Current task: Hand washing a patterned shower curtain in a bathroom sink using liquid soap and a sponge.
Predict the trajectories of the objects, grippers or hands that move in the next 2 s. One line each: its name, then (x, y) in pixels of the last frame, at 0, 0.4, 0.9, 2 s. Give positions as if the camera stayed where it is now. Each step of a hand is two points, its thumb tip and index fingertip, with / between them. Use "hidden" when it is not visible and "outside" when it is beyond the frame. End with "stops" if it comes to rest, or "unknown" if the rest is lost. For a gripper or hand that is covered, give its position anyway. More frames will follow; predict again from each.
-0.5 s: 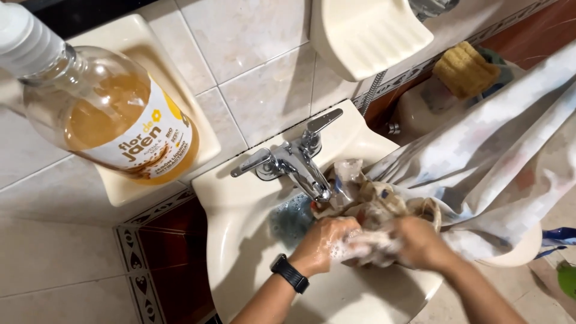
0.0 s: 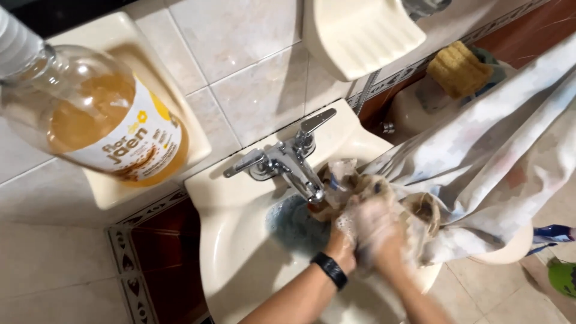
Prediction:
patterned shower curtain: (423, 193) (428, 196) (425, 199) (408, 201)
left hand: (354, 204)/(361, 212) (364, 213)/(376, 223) (362, 214)/(381, 221) (352, 194)/(374, 205)
right hand: (376, 224)/(379, 217) (363, 226)/(369, 217) (397, 247)/(391, 225) (345, 224)/(353, 214)

